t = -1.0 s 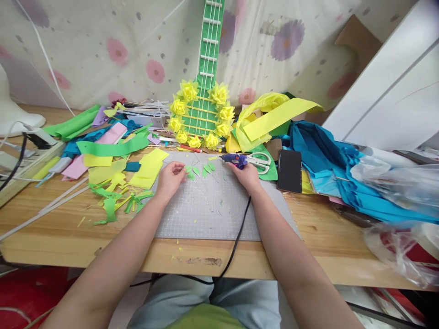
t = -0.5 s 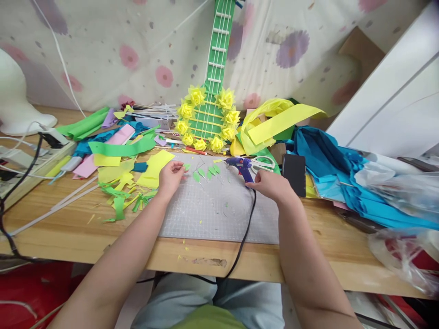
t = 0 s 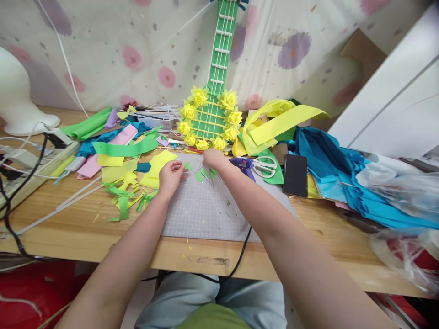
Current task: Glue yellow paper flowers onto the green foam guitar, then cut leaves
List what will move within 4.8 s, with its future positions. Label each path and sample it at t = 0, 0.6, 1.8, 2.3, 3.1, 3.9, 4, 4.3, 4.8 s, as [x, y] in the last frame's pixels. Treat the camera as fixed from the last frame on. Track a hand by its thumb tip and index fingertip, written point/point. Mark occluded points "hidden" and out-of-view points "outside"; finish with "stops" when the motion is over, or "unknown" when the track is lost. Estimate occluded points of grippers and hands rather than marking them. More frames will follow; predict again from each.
small green paper leaf: [187, 165] [188, 167] [199, 174] stops
left hand: [185, 166]/[182, 164] [186, 167]/[183, 164] [199, 179]/[199, 171] [201, 178]/[200, 171] [201, 173]/[198, 170] [201, 173]/[199, 170] [201, 173]/[199, 170] [201, 174]/[199, 171] [198, 171]/[195, 167]
right hand: [207, 160]/[205, 158] [206, 162]/[203, 162] [215, 178]/[213, 180] [216, 179]/[213, 180] [212, 178]/[211, 180] [213, 179]/[211, 181] stops

